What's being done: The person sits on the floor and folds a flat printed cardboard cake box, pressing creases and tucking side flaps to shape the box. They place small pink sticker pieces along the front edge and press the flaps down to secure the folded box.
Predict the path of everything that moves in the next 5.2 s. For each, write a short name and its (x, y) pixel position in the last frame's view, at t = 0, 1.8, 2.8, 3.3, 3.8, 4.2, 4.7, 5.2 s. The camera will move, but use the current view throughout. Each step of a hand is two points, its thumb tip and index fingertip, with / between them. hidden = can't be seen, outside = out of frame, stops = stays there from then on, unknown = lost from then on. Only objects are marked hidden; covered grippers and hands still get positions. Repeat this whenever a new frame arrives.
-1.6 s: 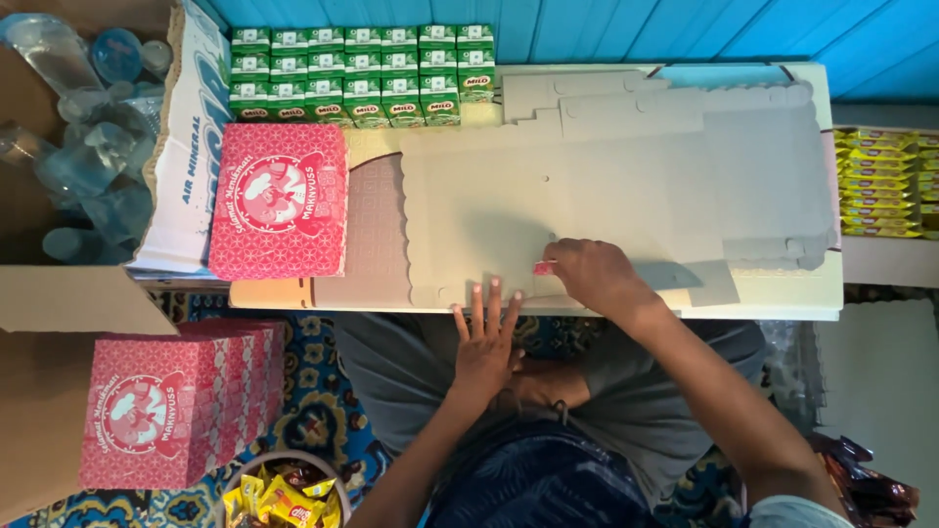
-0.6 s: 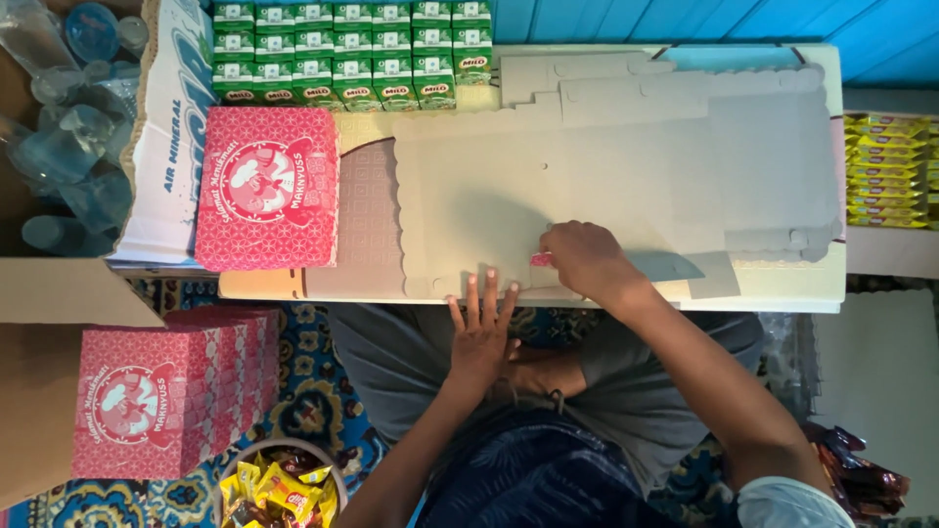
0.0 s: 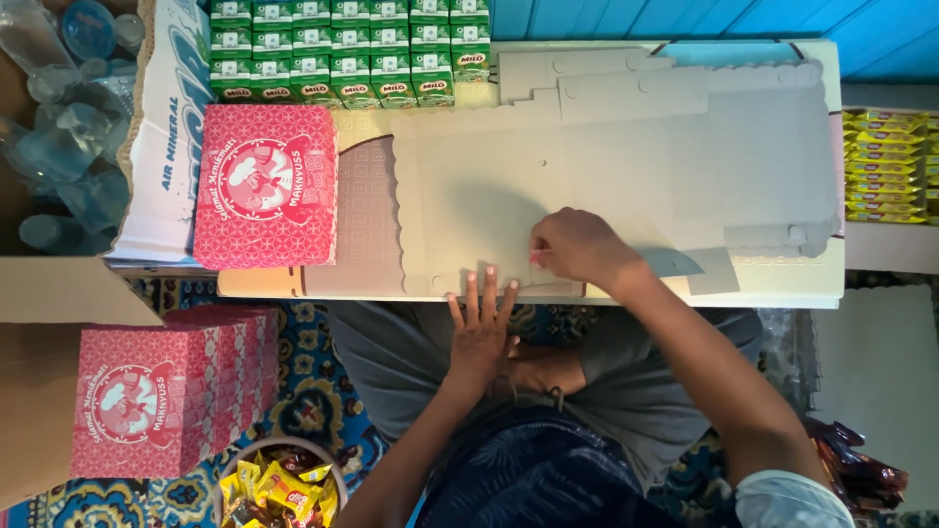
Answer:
flat cardboard cake box blank, grey inside with pink print outside: (603, 183) (623, 187) (646, 190) (679, 199) (677, 199) (677, 199) (706, 205) (712, 201)
right hand: (542, 261)/(542, 255) (711, 296)/(700, 248) (714, 255)/(711, 239) (759, 280)/(763, 251) (742, 328)/(832, 323) (784, 329)/(842, 311) (833, 283)/(844, 258) (837, 271)/(841, 224)

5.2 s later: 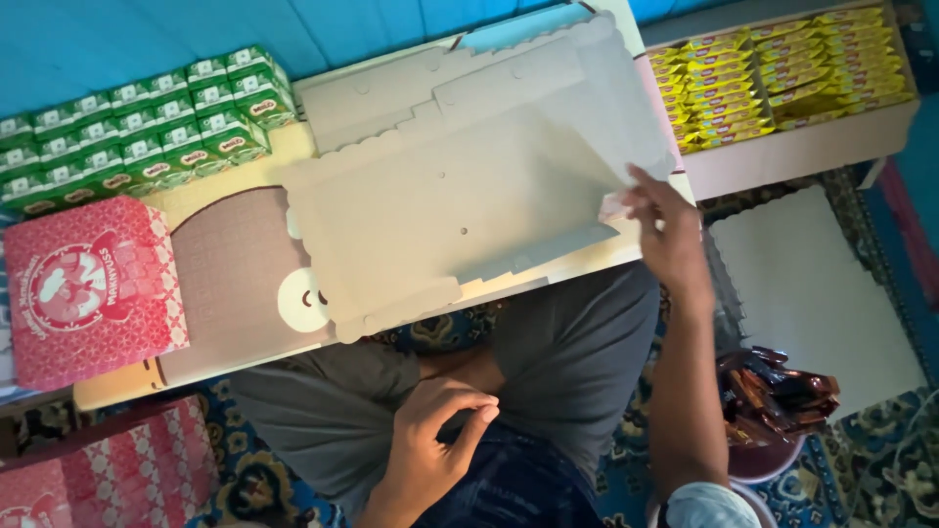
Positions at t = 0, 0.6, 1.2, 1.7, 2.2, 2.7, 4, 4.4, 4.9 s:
flat cardboard cake box blank, grey inside with pink print outside: (490, 188) (457, 202) (439, 207) (435, 209) (432, 209) (441, 210) stops
left hand: (495, 413)/(490, 407) (424, 395)/(421, 390) (372, 349)/(355, 326) (351, 345)/(334, 330) (352, 343)/(338, 325) (360, 348)/(344, 327) (365, 324)/(361, 319) (351, 319)/(342, 299) (329, 295)/(304, 256)
right hand: (646, 216)/(631, 172) (547, 351)/(542, 352) (400, 334)/(397, 315) (370, 335)/(373, 325) (369, 333)/(375, 326) (401, 333)/(399, 309) (420, 302)/(432, 296) (414, 305)/(421, 299) (398, 309)/(400, 306)

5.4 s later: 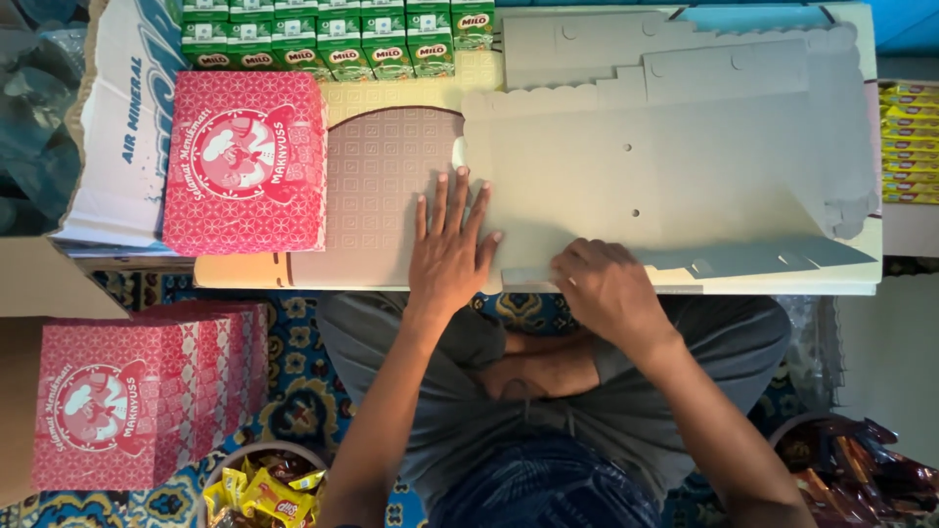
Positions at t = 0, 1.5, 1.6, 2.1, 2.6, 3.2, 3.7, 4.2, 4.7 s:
right hand: (553, 270)/(560, 267) (505, 272)/(508, 266) (505, 271)/(509, 265) (505, 270)/(512, 268) (536, 282)/(537, 258) (613, 279)/(619, 261) (610, 263)/(624, 257) (603, 267)/(609, 261) (589, 268)/(593, 263)

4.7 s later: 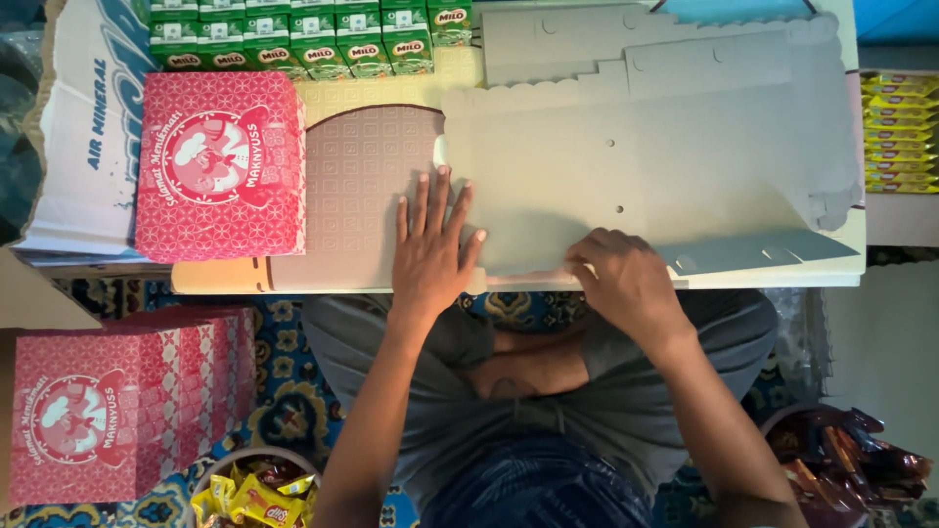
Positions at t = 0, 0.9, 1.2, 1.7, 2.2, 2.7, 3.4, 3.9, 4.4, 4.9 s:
left hand: (484, 232)/(470, 185) (482, 233)/(468, 186) (482, 233)/(467, 185) (483, 233)/(467, 185) (481, 232)/(465, 183) (480, 232)/(464, 183) (482, 232)/(468, 182) (481, 236)/(480, 200) (587, 286)/(584, 272) (563, 268)/(582, 247)
right hand: (571, 267)/(574, 262) (542, 268)/(548, 261) (541, 263)/(548, 259) (517, 270)/(523, 263) (497, 275)/(503, 268) (489, 273)/(496, 268) (488, 275)/(493, 256) (598, 382)/(595, 360) (705, 383)/(742, 370) (758, 372)/(761, 367)

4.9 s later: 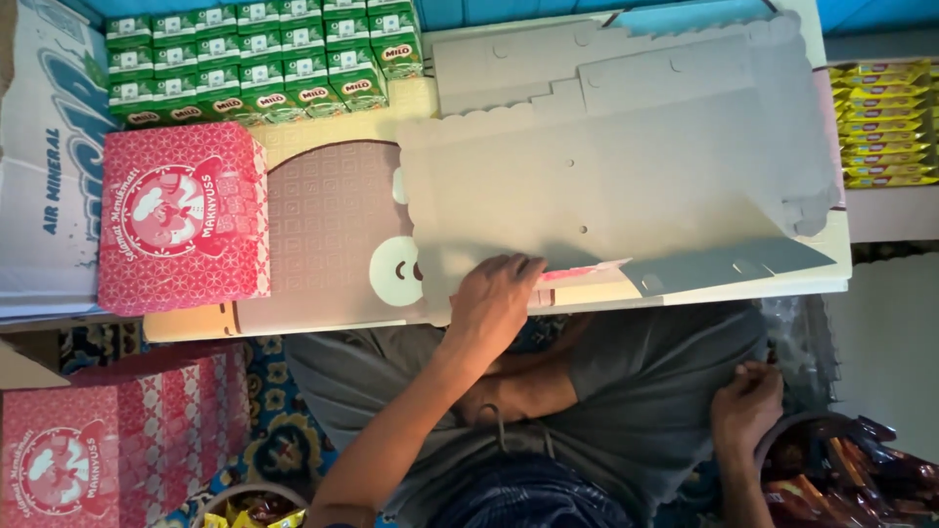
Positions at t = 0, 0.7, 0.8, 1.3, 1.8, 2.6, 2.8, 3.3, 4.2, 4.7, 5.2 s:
flat cardboard cake box blank, grey inside with pink print outside: (615, 189) (615, 185) (615, 184) (613, 187) (608, 182) (607, 186) (609, 183) (607, 191) stops
left hand: (520, 287)/(536, 265) (561, 295)/(559, 277) (551, 293)/(561, 275) (545, 282)/(559, 269) (540, 286)/(543, 270) (516, 290)/(519, 269) (504, 296)/(503, 273) (495, 286)/(499, 266) (481, 300)/(473, 282) (476, 298)/(472, 280) (466, 297)/(468, 275)
right hand: (744, 376)/(747, 370) (746, 386)/(757, 386) (750, 389)/(760, 388) (745, 395)/(755, 390) (752, 399)/(758, 393) (724, 411)/(748, 394) (640, 456)/(672, 425) (625, 464)/(640, 431) stops

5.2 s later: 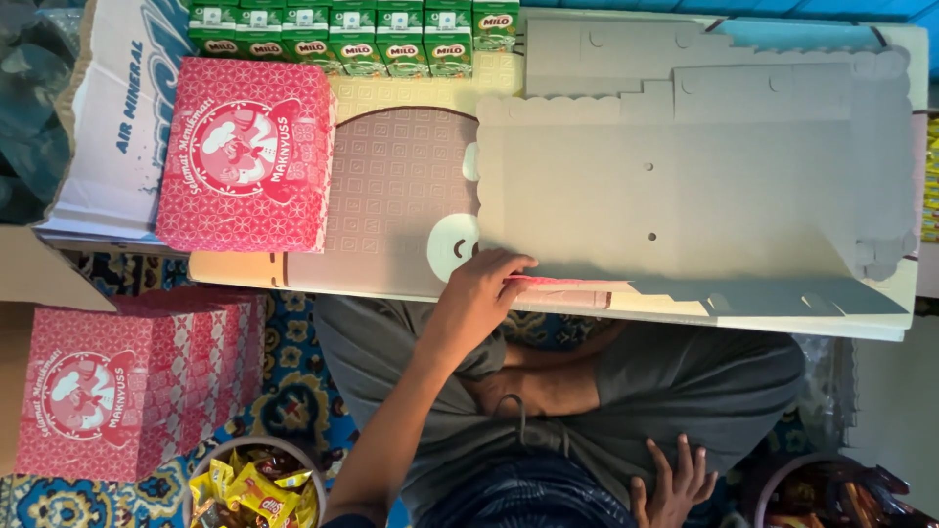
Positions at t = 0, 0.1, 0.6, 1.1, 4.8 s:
flat cardboard cake box blank, grey inside with pink print outside: (690, 201) (690, 200) (691, 199) (696, 199) (766, 204)
left hand: (523, 285)/(529, 264) (526, 289)/(531, 267) (544, 290)/(544, 271) (560, 292)/(560, 279) outside

